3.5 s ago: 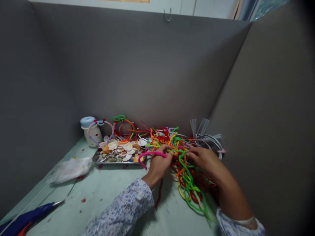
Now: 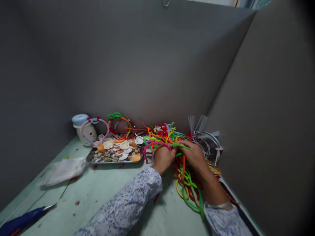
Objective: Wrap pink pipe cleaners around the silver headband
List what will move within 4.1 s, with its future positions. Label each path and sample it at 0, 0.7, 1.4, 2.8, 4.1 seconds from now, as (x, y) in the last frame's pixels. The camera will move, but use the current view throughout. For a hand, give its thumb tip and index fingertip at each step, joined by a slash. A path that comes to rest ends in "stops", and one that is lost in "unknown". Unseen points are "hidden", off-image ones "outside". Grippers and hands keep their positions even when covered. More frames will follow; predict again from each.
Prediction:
silver headband partly wrapped in pink: (157, 143) (152, 139) (136, 126) (128, 155) (131, 156)
left hand: (176, 149)/(177, 147) (167, 144)/(170, 144) (153, 125)/(154, 126) (146, 161)/(148, 151) (147, 166)/(147, 161)
right hand: (181, 146)/(175, 144) (182, 156)/(180, 148) (186, 157)/(184, 150) (157, 157)/(158, 152) (156, 161)/(152, 160)

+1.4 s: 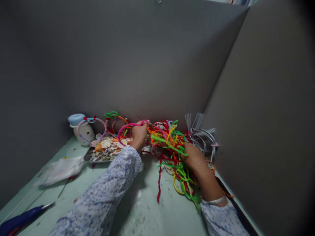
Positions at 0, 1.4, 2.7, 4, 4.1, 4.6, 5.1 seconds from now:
silver headband partly wrapped in pink: (133, 125) (125, 153) (129, 153) (132, 155) (132, 155) (133, 155) (131, 153)
pink pipe cleaner: hidden (159, 168) (161, 166) (151, 176) (151, 176) (151, 175) (145, 171)
left hand: (150, 123)/(151, 124) (143, 158)/(144, 148) (144, 163)/(144, 158) (149, 170)/(152, 164) (150, 170)/(151, 166) (149, 171)/(152, 157) (145, 167)/(147, 164)
right hand: (183, 154)/(182, 147) (154, 154)/(155, 149) (153, 158)/(149, 157) (151, 162)/(149, 165) (151, 162)/(149, 164) (149, 160)/(146, 163) (147, 164)/(143, 161)

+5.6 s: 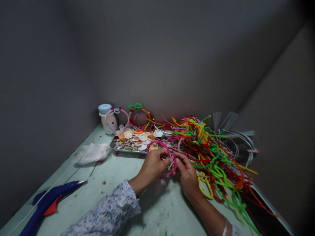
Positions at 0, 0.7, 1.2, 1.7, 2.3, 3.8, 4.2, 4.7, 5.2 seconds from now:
silver headband partly wrapped in pink: (158, 142) (165, 151) (167, 152) (158, 160) (160, 162) stops
pink pipe cleaner: (174, 166) (174, 166) (180, 170) (185, 174) (183, 185) (171, 181) (171, 180) (168, 178) (166, 178)
left hand: (173, 159)/(172, 161) (179, 157)/(178, 160) (181, 163)/(182, 161) (171, 155)/(170, 161) (170, 161)/(171, 167) (172, 163)/(168, 167) stops

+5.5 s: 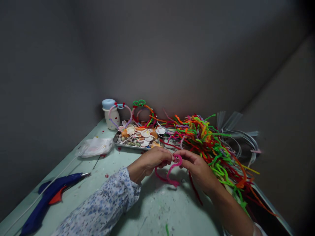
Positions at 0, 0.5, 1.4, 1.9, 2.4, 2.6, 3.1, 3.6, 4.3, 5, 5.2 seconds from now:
pink pipe cleaner: (170, 169) (167, 166) (167, 163) (168, 164) (166, 167) (166, 169) (167, 168) (167, 168) (142, 158) (137, 164) (144, 163)
right hand: (177, 160)/(173, 155) (177, 161)/(174, 157) (178, 159)/(175, 157) (178, 159)/(176, 157) (180, 159)/(177, 160) (182, 161)/(176, 160) (181, 158)/(178, 160) (179, 159)/(179, 159) (183, 160)/(178, 156) stops

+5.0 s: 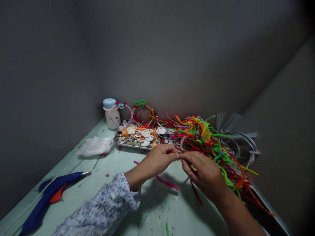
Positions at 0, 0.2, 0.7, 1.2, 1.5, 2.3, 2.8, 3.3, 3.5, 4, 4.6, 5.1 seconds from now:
silver headband partly wrapped in pink: (164, 159) (164, 159) (163, 159) (164, 158) (168, 159) (169, 161) (170, 166) (169, 159) (168, 158) (168, 159) (169, 162) (169, 163)
pink pipe cleaner: (139, 164) (146, 163) (163, 160) (181, 157) (185, 159) (185, 161) (177, 140) (175, 146) (173, 144) (173, 146) (173, 149) (171, 149)
left hand: (178, 155)/(177, 161) (179, 156)/(178, 161) (178, 156)/(178, 161) (180, 157)/(182, 161) (185, 161)/(186, 166) (186, 165)/(189, 169) (187, 170)/(188, 174) (182, 159)/(186, 162) (181, 158)/(185, 160) (183, 160)/(183, 164) (185, 165)/(186, 168) (185, 169)/(186, 172)
right hand: (185, 162)/(178, 158) (185, 162)/(179, 158) (185, 163)/(178, 158) (188, 157)/(184, 156) (190, 154)/(185, 170) (190, 156)/(181, 148) (193, 156)/(192, 141) (191, 154)/(186, 154) (188, 159)/(185, 160) (187, 161)/(184, 161) (186, 159)/(183, 163) (184, 157)/(182, 163)

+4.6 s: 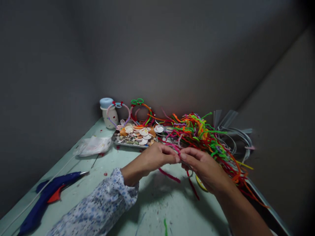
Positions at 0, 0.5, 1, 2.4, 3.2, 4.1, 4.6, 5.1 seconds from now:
silver headband partly wrapped in pink: (165, 157) (165, 159) (163, 159) (159, 154) (160, 154) (160, 155) stops
pink pipe cleaner: (168, 145) (167, 145) (161, 143) (159, 135) (159, 136) (159, 137) (158, 138) (157, 139)
left hand: (180, 161)/(181, 163) (180, 164)/(181, 167) (176, 161)/(180, 165) (172, 150)/(173, 152) (175, 153)/(175, 153) (174, 153)/(177, 154) (174, 154)/(176, 155) (171, 155)/(174, 157)

